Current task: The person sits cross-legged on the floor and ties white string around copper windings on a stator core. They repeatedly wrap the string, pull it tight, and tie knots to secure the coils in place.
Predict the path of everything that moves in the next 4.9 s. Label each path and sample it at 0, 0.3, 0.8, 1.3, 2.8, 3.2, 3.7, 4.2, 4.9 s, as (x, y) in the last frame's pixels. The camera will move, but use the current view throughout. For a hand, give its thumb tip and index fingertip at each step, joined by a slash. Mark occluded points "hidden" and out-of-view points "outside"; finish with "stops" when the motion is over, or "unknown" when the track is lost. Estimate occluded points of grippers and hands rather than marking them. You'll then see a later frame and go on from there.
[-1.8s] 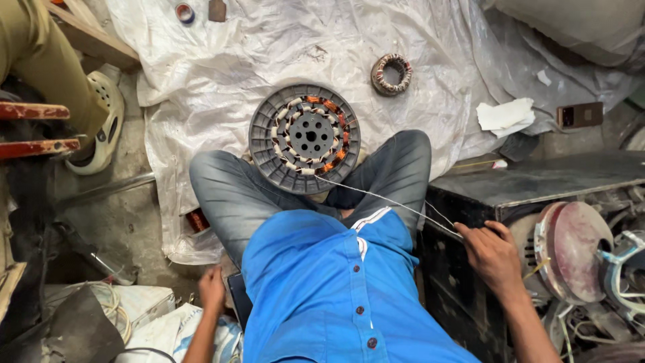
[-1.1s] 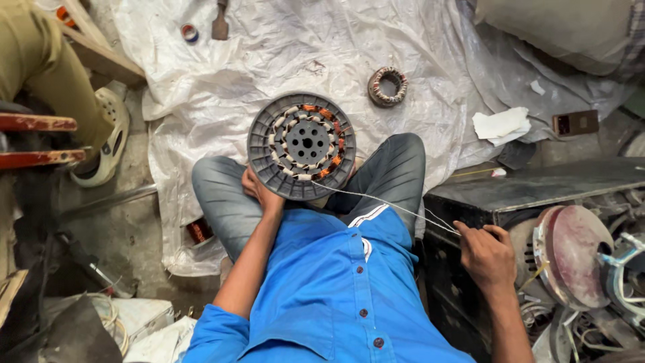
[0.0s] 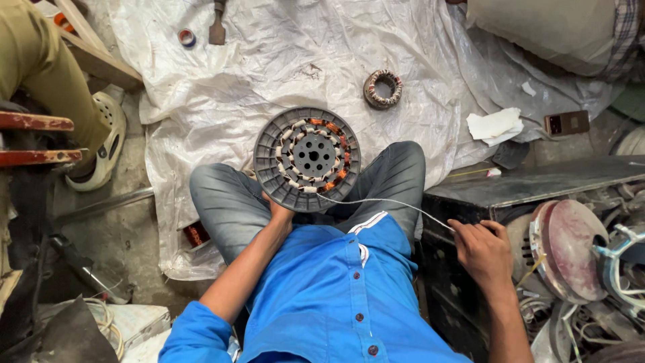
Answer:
stator core with copper windings: (313, 155) (311, 153) (309, 172) (308, 174) (302, 173) stops
grey plastic spool: (307, 159) (305, 156) (303, 167) (300, 168) stops
white string: (388, 201) (369, 201) (328, 212) (328, 222) (361, 212) (334, 222) (326, 214) (277, 219) (321, 218)
left hand: (294, 182)/(277, 176) (237, 165)/(254, 157) (266, 180)/(274, 166) (265, 177)/(272, 163) (322, 238)/(326, 234) (327, 255)/(325, 220) (289, 256)/(285, 236) (165, 265)/(196, 252) (304, 227)/(302, 214)
right hand: (452, 231)/(450, 220) (402, 220)/(410, 187) (329, 218)/(322, 221) (340, 239)/(332, 231) (409, 186)/(410, 178) (336, 244)/(334, 233) (381, 203)/(382, 198) (380, 197)/(380, 187) (341, 219)/(342, 209)

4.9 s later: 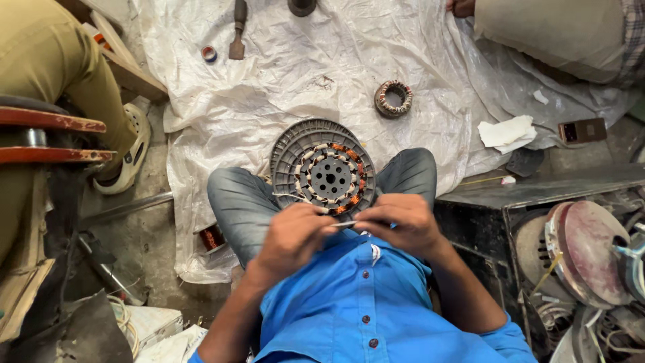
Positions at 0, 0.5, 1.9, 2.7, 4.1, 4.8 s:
white string: (343, 224) (313, 246) (333, 224) (334, 231) (329, 213) (338, 223)
left hand: (327, 232)/(326, 220) (261, 324)/(270, 322) (325, 227)/(321, 222) (319, 220)/(312, 208) (323, 225)/(324, 220) (356, 268)/(356, 244)
right hand: (362, 225)/(364, 215) (405, 186)/(407, 177) (344, 226)/(344, 215) (351, 211)/(356, 209) (336, 203)/(335, 192) (426, 238)/(423, 234)

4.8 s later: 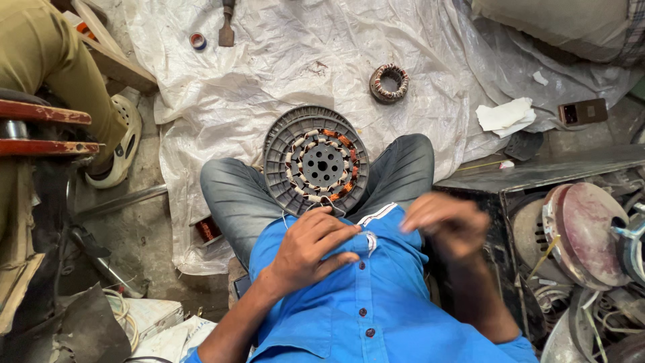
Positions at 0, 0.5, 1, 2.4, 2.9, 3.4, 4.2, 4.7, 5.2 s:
white string: (338, 211) (388, 251) (394, 226) (388, 282) (354, 277) (356, 277) (357, 270) stops
left hand: (356, 256)/(356, 232) (358, 267)/(359, 257) (362, 253)/(360, 239) (368, 280)/(376, 271) (318, 212)/(326, 202) (320, 210)/(330, 199) (323, 203)/(326, 190) (321, 204)/(325, 191) (314, 199)/(321, 188)
right hand: (427, 227)/(424, 222) (493, 134)/(509, 121) (488, 179)/(481, 181) (334, 223)/(331, 214) (330, 230)/(328, 224) (330, 234)/(326, 228) (335, 230)/(325, 231) (338, 235)/(333, 235) (333, 235)/(327, 233)

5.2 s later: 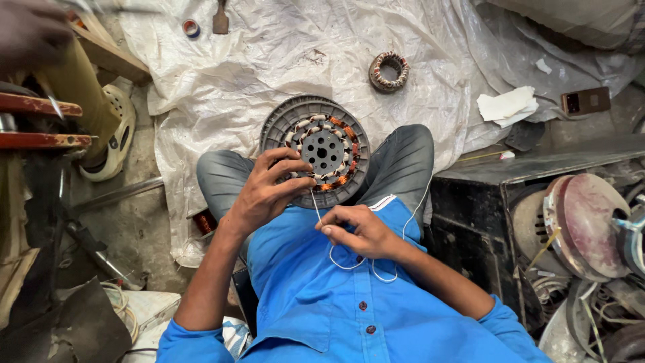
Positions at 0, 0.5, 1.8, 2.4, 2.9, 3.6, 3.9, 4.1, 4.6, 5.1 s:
white string: (353, 266) (357, 231) (333, 223) (316, 201) (285, 194) (312, 210) (294, 200) (306, 219) (368, 216) (336, 215)
left hand: (305, 194)/(312, 183) (328, 233)/(334, 214) (352, 253)/(343, 228) (290, 218)/(282, 201) (183, 195)/(188, 196) (309, 216)/(306, 209) (311, 215)/(311, 215) (346, 242)/(344, 242) (328, 243)/(323, 229) (333, 236)/(329, 231)
right hand: (326, 231)/(320, 228) (363, 236)/(356, 235) (340, 242)/(337, 234) (352, 219)/(350, 214) (381, 198)/(380, 191) (354, 213)/(351, 203) (373, 228)/(373, 219) (385, 235)/(385, 227) (409, 195)/(425, 183) (342, 220)/(340, 214)

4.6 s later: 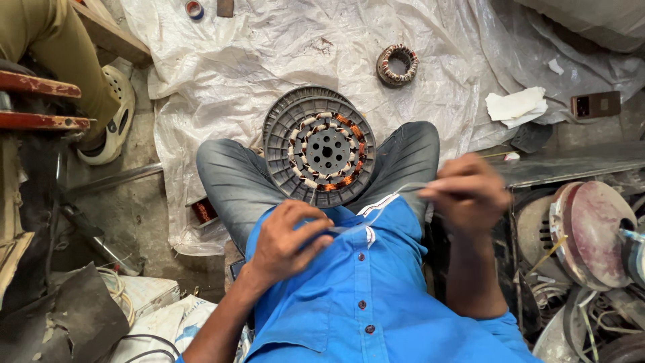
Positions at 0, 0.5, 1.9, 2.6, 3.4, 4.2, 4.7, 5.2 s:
white string: (373, 216) (340, 213) (321, 209) (321, 214) (322, 218) (320, 192) (313, 208) (336, 233)
left hand: (331, 242)/(326, 227) (336, 234)/(331, 229) (309, 197)/(301, 190) (309, 196)/(300, 189) (311, 193)/(303, 188) (335, 232)/(326, 214) (308, 190)/(308, 173) (322, 234)/(335, 224)
right hand: (416, 196)/(433, 185) (346, 219)/(344, 213) (322, 181)/(322, 173) (319, 176)/(321, 169) (318, 181)/(319, 172) (344, 231)/(334, 227) (334, 222)/(322, 222) (372, 240)/(364, 240)

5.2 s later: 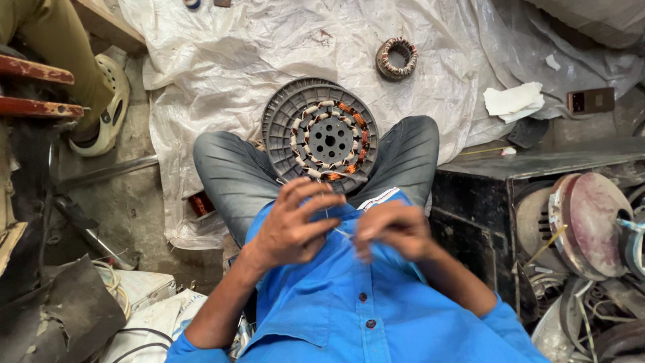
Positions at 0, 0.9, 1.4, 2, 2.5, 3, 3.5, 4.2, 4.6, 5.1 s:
white string: (338, 228) (350, 237) (353, 260) (367, 264) (346, 274) (369, 225) (350, 218) (334, 221) stops
left hand: (322, 229)/(336, 219) (386, 307)/(399, 299) (343, 253)/(338, 232) outside/(404, 339) (344, 253)/(337, 235) (354, 248)/(336, 244) (363, 243)/(345, 239) (310, 189)/(310, 176) (309, 190)/(314, 177) (313, 189)/(316, 176)
right hand: (373, 235)/(365, 235) (326, 222)/(322, 214) (388, 299)/(368, 292) (324, 219)/(316, 208) (362, 289)/(346, 286) (386, 174)/(375, 159) (382, 184)/(378, 166) (334, 210)/(327, 204) (331, 226)/(320, 228) (336, 226)/(327, 226)

